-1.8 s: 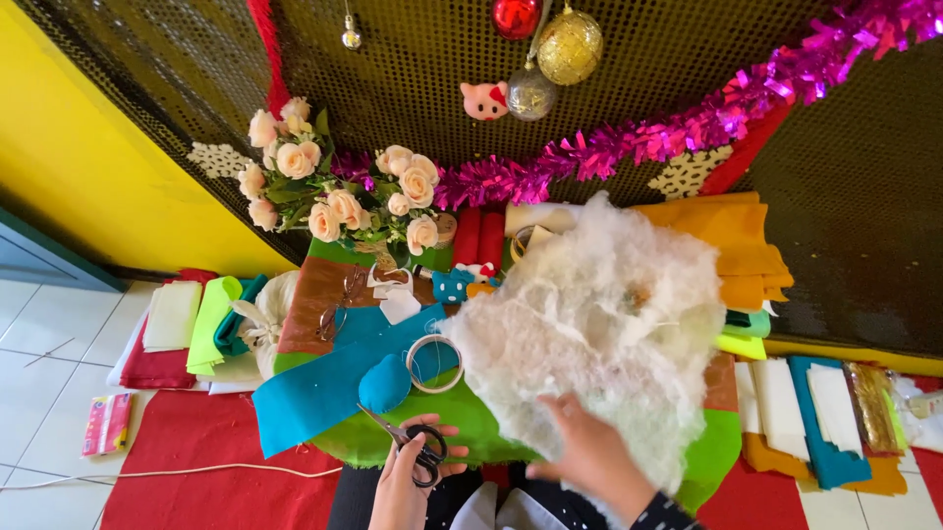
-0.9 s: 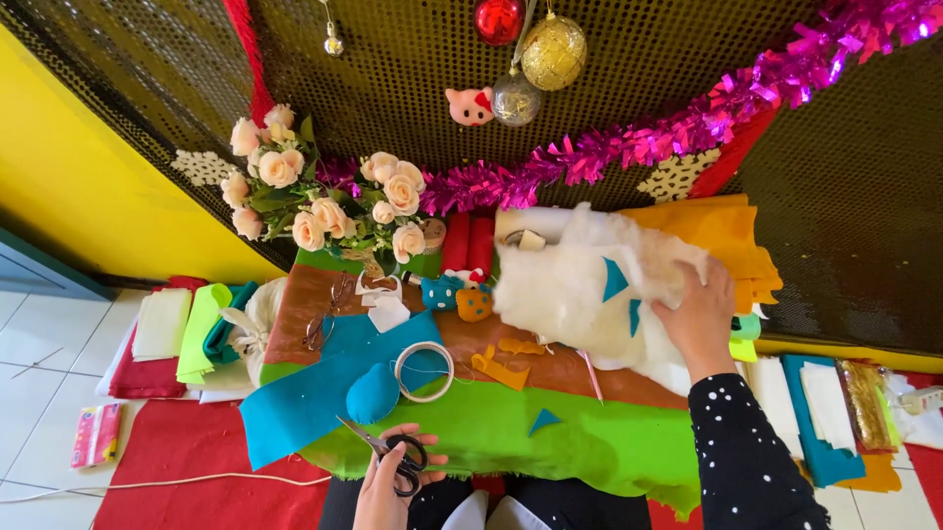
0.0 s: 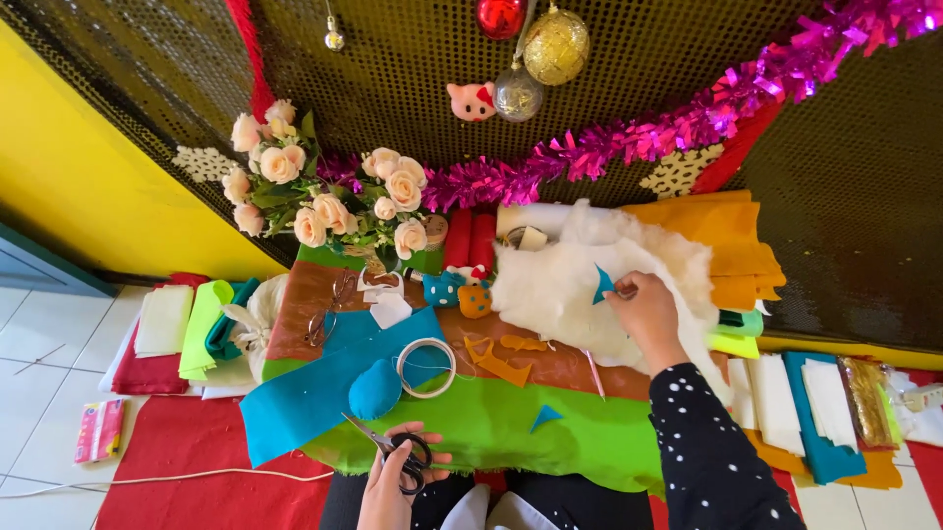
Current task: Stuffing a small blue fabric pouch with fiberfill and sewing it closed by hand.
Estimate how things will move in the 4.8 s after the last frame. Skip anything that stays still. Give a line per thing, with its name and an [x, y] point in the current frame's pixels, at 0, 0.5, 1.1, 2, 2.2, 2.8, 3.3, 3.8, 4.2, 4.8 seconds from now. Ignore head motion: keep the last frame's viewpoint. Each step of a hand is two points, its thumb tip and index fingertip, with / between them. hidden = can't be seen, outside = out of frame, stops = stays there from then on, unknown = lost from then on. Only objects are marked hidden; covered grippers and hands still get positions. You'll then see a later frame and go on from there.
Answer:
white fiberfill sheet: [597, 291] [597, 291] [597, 291] [606, 294] [682, 289] [837, 487] outside outside stops
black-handled scissors: [395, 450] [402, 448] [395, 450] [397, 453] [396, 451] [407, 461] [409, 473] [423, 473] [472, 475] [544, 449]
blue felt triangle scrap: [603, 284] [623, 324] [500, 371] stops
blue felt triangle scrap: [635, 310] [635, 309] [520, 355] stops
left hand: [402, 442]/[417, 425] [408, 441]/[424, 423] [402, 442]/[419, 424] [404, 445]/[419, 430] [404, 447]/[419, 428] [415, 456]/[432, 438] [415, 469]/[431, 450] [431, 469]/[446, 450] [484, 485]/[504, 473] [476, 467]/[459, 403]
right hand: [610, 298]/[618, 298] [642, 332]/[643, 328] [555, 356]/[551, 319] [677, 329]/[702, 300] [762, 342]/[792, 309] outside outside outside [644, 472]/[641, 463] [544, 488]/[540, 444]

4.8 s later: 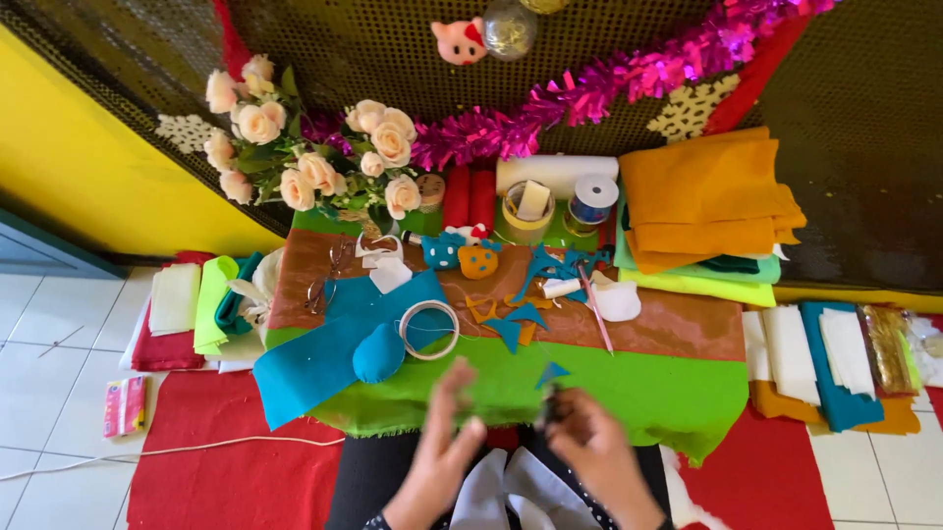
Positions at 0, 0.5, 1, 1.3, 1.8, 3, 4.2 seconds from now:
black-handled scissors: [551, 405] [642, 370] stops
small blue felt pouch: [379, 355] [377, 351] [371, 363] [388, 414] [252, 406] [291, 391] [341, 396]
needle with white thread: hidden hidden hidden [439, 400] [526, 413] [798, 427] hidden
left hand: [481, 425]/[462, 363] [398, 362]/[349, 327] [394, 376]/[357, 340] [415, 440]/[389, 379] [257, 413]/[231, 371] [291, 401]/[277, 363] [371, 413]/[348, 368]
right hand: [553, 443]/[548, 400] [635, 399]/[664, 375] [537, 382]/[538, 353] [407, 441]/[385, 386] [527, 423]/[523, 435] [818, 436]/[808, 450] unknown

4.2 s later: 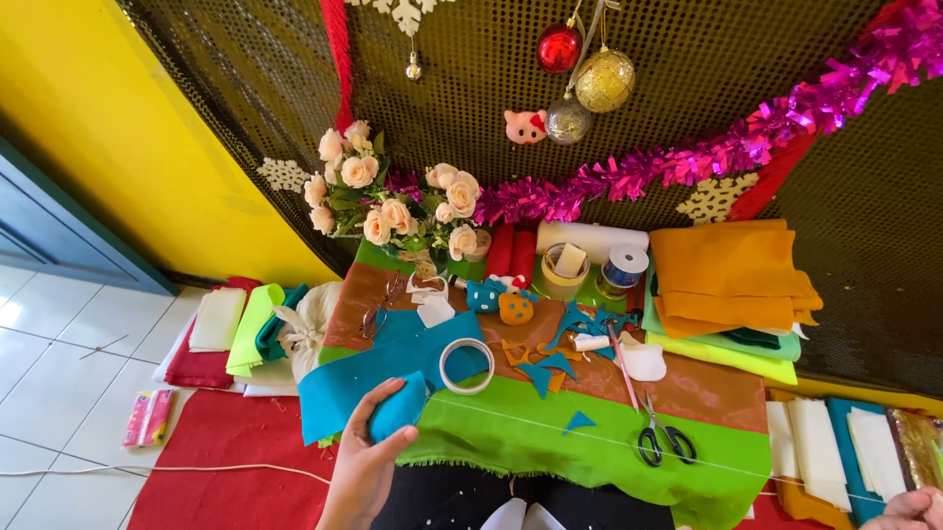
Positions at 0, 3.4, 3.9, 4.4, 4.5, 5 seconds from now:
small blue felt pouch: [398, 408] hidden [502, 482] [517, 489] [504, 524] outside
needle with white thread: hidden [852, 372] [654, 394] [648, 409] [798, 370] [882, 335]

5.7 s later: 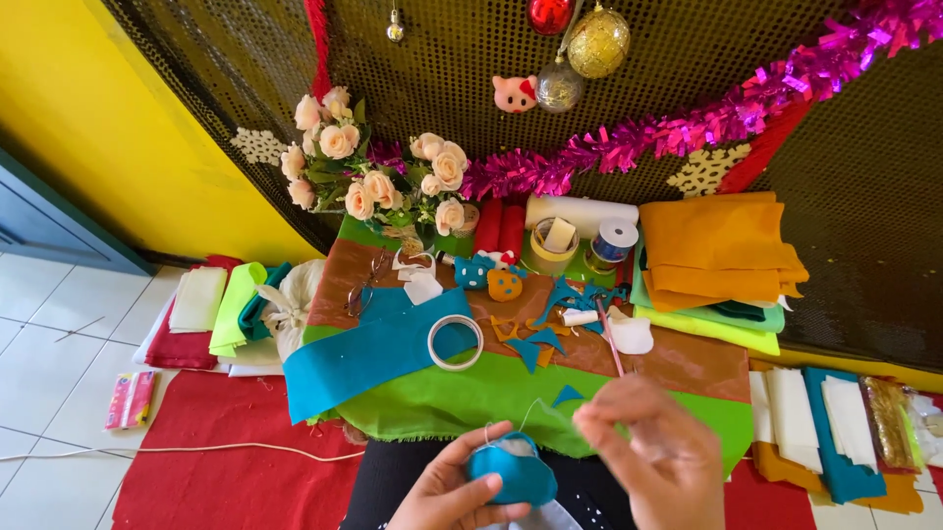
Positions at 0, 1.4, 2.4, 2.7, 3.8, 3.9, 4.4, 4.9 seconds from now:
small blue felt pouch: [511, 471] [490, 469] [498, 475] [499, 475] [494, 478] stops
needle with white thread: [578, 423] [522, 479] [507, 504] [508, 505] [506, 512] [506, 512] [511, 515] [528, 504]
left hand: [492, 478]/[505, 430] [502, 493]/[500, 468] [505, 502]/[503, 489] [505, 504]/[505, 491] [515, 518]/[505, 502] [515, 518]/[502, 504] [514, 518]/[499, 506] [488, 494]/[484, 482]
right hand: [580, 433]/[588, 426] [528, 524]/[531, 521] [512, 522]/[516, 522] [512, 521]/[516, 521] [511, 527]/[521, 526] [511, 527]/[522, 527] outside/[528, 523] [540, 519]/[556, 509]

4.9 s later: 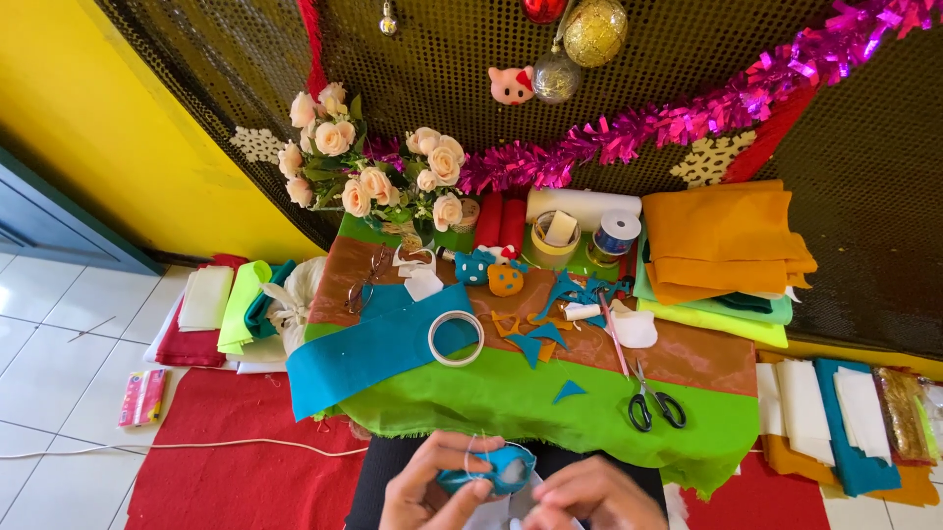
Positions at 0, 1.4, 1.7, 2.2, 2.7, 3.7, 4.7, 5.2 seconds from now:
small blue felt pouch: [491, 468] [460, 510] [454, 512] [452, 511] [469, 499] [461, 458] [462, 443] [476, 488]
needle with white thread: [528, 498] [583, 417] [579, 403] [584, 370] [482, 477] [687, 499] [565, 492] [511, 489]
left hand: [488, 488]/[483, 475] [456, 498]/[462, 498] [451, 503]/[457, 504] [451, 502]/[457, 508] [469, 487]/[472, 479] [463, 461]/[476, 447] [456, 466]/[475, 457] [487, 528]/[496, 524]
right hand: [540, 513]/[556, 503] [582, 416]/[579, 412] [581, 404]/[576, 401] [595, 371]/[587, 371] [496, 482]/[494, 475] [740, 474]/[740, 469] [718, 512]/[715, 510] [517, 527]/[531, 521]

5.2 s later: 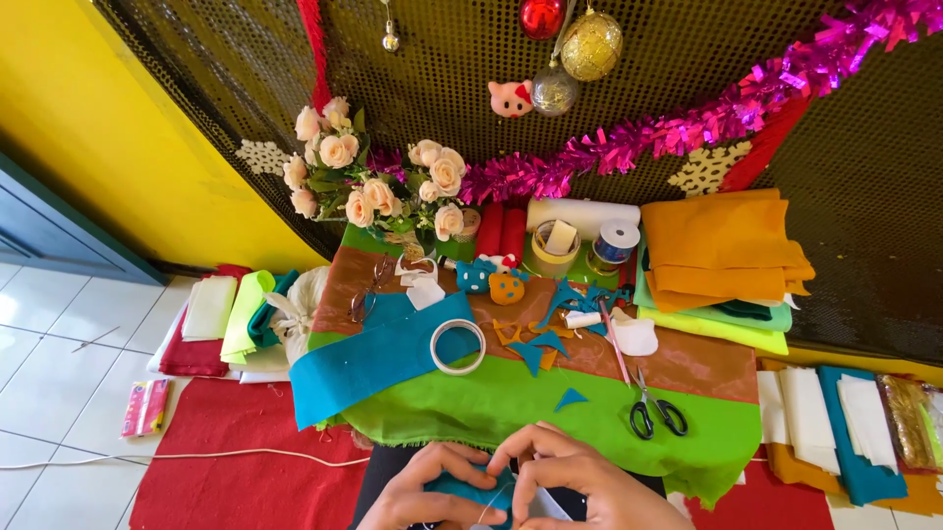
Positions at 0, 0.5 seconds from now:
small blue felt pouch: [474, 493] [462, 478]

